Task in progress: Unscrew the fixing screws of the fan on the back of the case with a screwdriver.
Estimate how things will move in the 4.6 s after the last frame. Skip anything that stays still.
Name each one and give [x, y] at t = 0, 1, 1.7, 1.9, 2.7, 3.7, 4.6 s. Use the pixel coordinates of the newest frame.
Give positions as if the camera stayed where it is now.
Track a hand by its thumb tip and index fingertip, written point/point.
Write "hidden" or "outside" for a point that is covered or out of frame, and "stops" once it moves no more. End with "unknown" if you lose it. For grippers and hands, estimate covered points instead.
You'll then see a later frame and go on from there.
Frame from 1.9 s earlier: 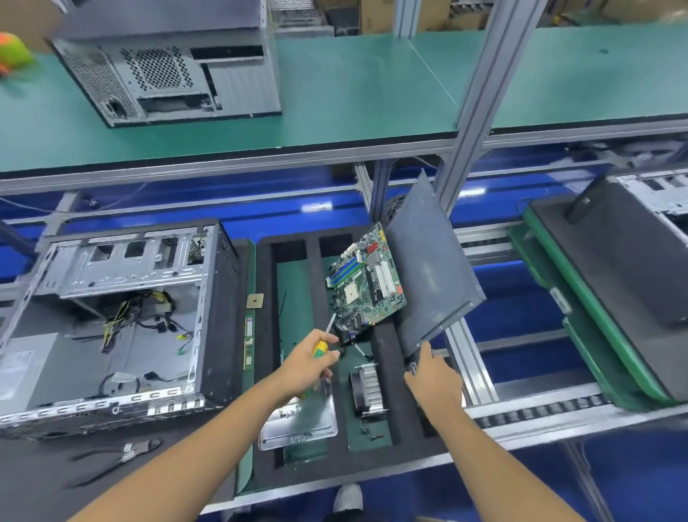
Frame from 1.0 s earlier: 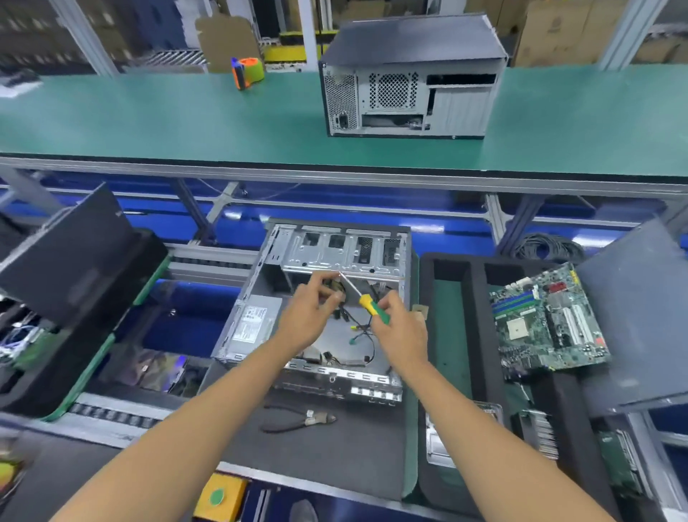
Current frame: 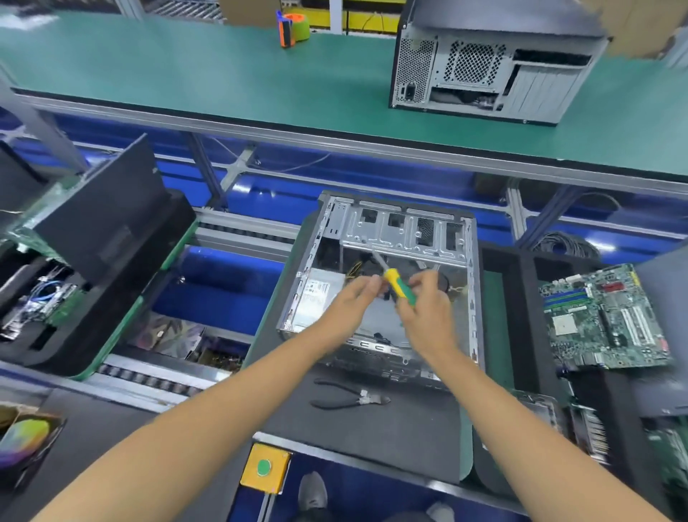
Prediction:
green and yellow screwdriver: [393, 279] [313, 390] [317, 387] [318, 386] [329, 404] [328, 398] [321, 401]
left hand: [381, 278]/[388, 289] [325, 384]/[329, 350] [333, 375]/[335, 349] [335, 372]/[337, 348] [346, 374]/[338, 375] [349, 397]/[326, 393] [338, 389]/[324, 398]
right hand: [398, 300]/[409, 287] [355, 349]/[344, 335] [355, 348]/[344, 337] [355, 349]/[344, 337] [355, 348]/[344, 335] [355, 348]/[343, 332] [354, 347]/[337, 326]

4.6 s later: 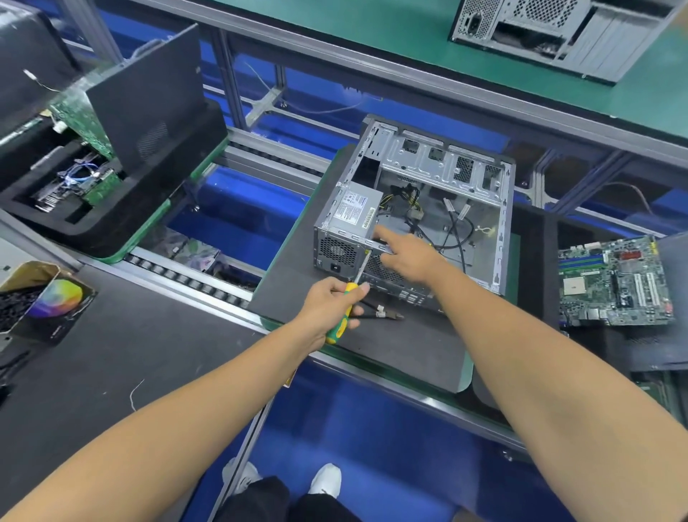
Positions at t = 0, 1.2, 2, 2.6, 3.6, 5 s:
left hand: [367, 283]/[352, 292] [364, 282]/[350, 294] [351, 279]/[364, 299] [350, 277]/[363, 301] [358, 285]/[349, 299] [371, 266]/[365, 266]

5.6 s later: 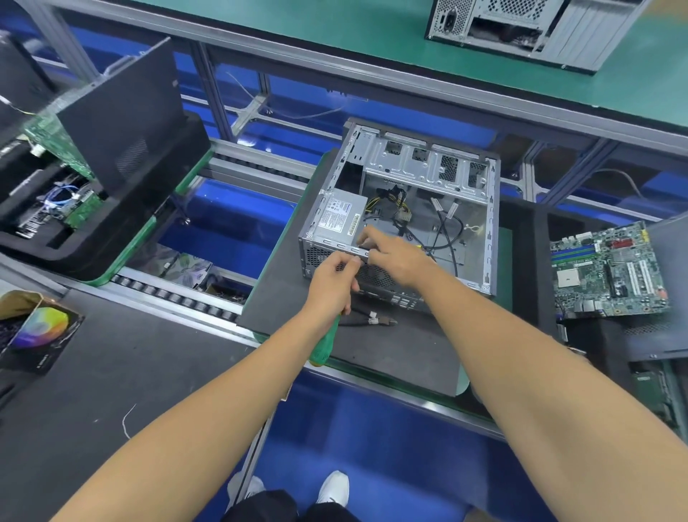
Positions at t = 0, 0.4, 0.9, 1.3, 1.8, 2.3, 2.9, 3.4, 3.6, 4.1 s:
green and yellow screwdriver: [327, 339] [327, 336] [326, 331] [368, 337] [386, 329] [387, 329] [385, 331] [388, 316] [387, 319] [395, 321]
left hand: [355, 260]/[358, 268] [390, 243]/[385, 239] [367, 247]/[345, 251] [378, 293]/[383, 297] [395, 296]/[401, 288] [394, 295]/[403, 280] [394, 295]/[402, 281] [405, 296]/[397, 293] [402, 297]/[400, 292] [406, 328]/[393, 309]
right hand: [369, 255]/[362, 246] [397, 221]/[377, 213] [426, 219]/[428, 227] [396, 262]/[403, 261] [410, 274]/[411, 265] stops

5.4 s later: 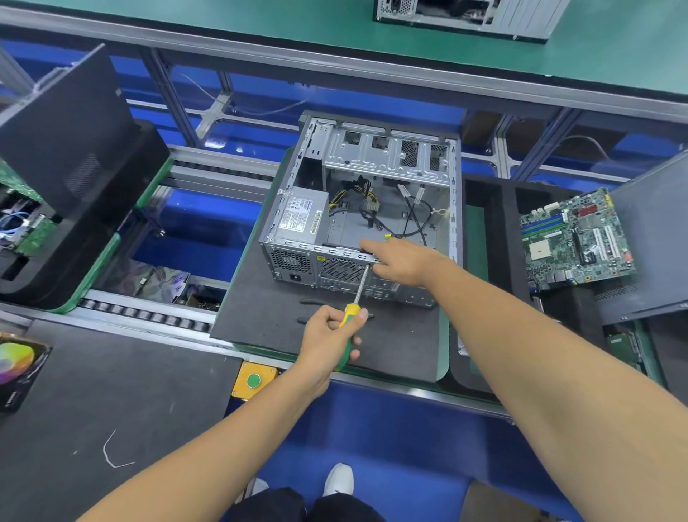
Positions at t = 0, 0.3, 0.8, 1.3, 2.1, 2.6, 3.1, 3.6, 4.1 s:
left hand: [367, 311]/[349, 323] [353, 303]/[371, 320] [354, 303]/[355, 323] [354, 300]/[351, 317] [348, 301]/[358, 320] [362, 308]/[349, 322] [364, 308]/[349, 318] stops

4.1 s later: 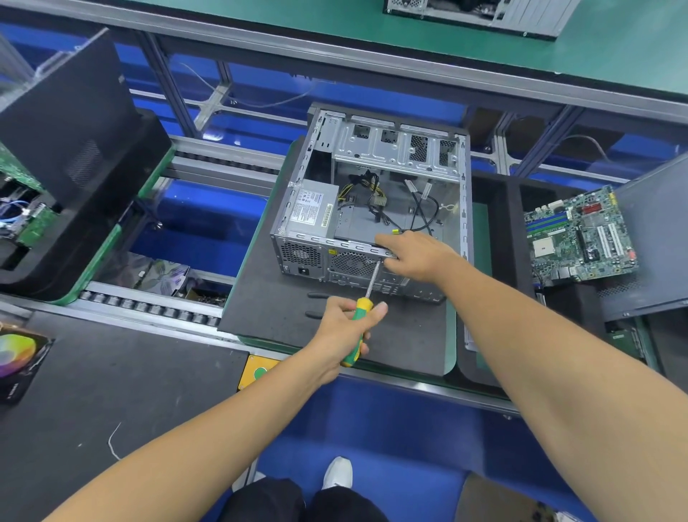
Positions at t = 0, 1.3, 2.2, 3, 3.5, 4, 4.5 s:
green and yellow screwdriver: [363, 307] [365, 313] [374, 318] [340, 335] [286, 332] [317, 364] [296, 338]
left hand: [381, 299]/[362, 310] [381, 259]/[384, 268] [380, 268]/[387, 269] [372, 256]/[382, 266] [404, 284]/[394, 280] [356, 259]/[347, 286] [325, 286]/[318, 300]
right hand: [391, 260]/[394, 254] [388, 260]/[390, 254] [386, 239]/[398, 252] [415, 221]/[410, 224] [385, 259]/[392, 250] [401, 271]/[405, 280] [400, 223]/[402, 237]

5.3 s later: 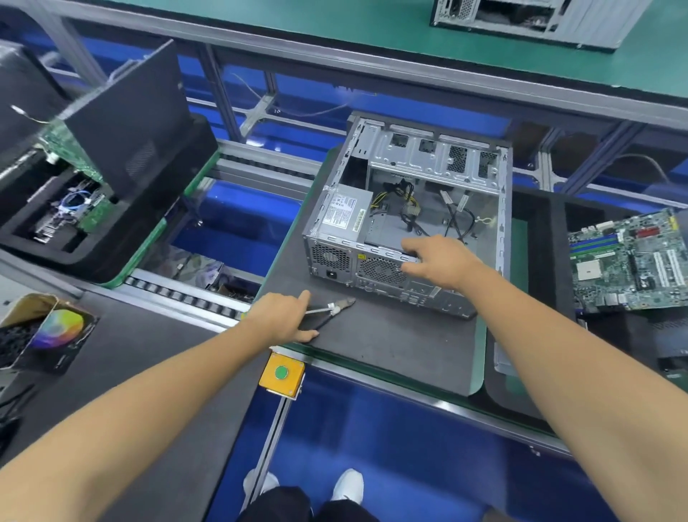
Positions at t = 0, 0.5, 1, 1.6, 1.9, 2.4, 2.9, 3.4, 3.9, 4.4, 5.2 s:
green and yellow screwdriver: [301, 313] [270, 278] [330, 321] [373, 322] [374, 323] [371, 323] [373, 324] [375, 323] [389, 329] [388, 331] [381, 328]
black-handled cutting pliers: [326, 312] [285, 266] [298, 280] stops
left hand: [317, 332]/[297, 304] [299, 284]/[262, 283] [333, 325]/[326, 319] [381, 319]/[380, 312] [379, 321]/[379, 314] [377, 320]/[378, 315] [378, 320]/[380, 316] [379, 320]/[378, 313] [407, 334]/[383, 330] [385, 318]/[398, 339] [395, 330]/[377, 335]

